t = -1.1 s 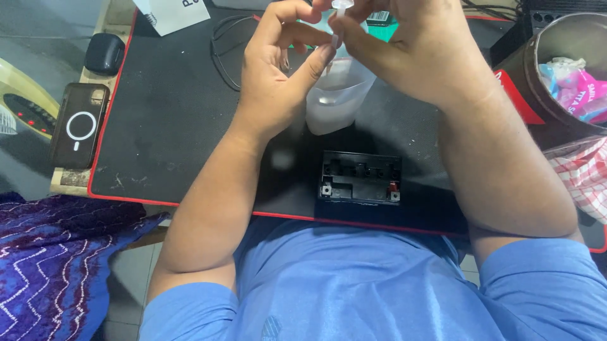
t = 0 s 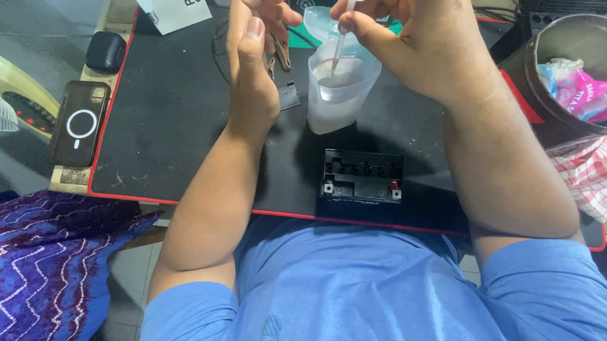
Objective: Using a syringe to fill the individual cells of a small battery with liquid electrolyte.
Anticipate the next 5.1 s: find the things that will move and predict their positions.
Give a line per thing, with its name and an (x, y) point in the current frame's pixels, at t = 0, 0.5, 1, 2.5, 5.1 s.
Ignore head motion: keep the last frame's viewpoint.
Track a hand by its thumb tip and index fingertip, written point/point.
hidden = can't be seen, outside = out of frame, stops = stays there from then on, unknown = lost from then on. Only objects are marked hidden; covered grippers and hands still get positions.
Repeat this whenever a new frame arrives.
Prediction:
clear plastic syringe with white plunger: (345, 24) (345, 26) hidden (472, 156) (480, 160)
left hand: (256, 30)/(290, 19) (256, 32)/(291, 21) (275, 37)/(294, 19) (290, 30)/(302, 36) unknown
right hand: (349, 17)/(343, 12) (345, 15)/(343, 13) outside/(511, 2) (455, 164)/(555, 133) (461, 161)/(572, 140)

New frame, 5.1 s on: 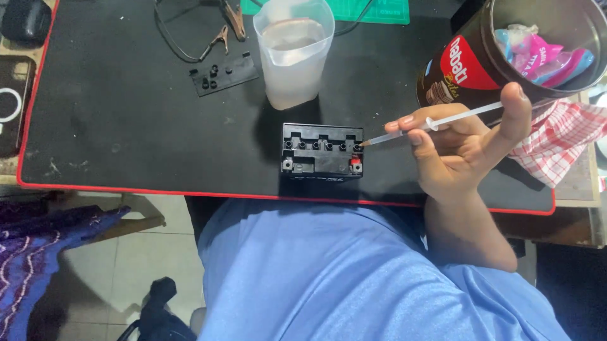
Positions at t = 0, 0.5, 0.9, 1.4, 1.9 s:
right hand: (414, 129)/(511, 97) (407, 129)/(501, 99) (410, 136)/(497, 110) (411, 136)/(491, 105) (413, 135)/(469, 109)

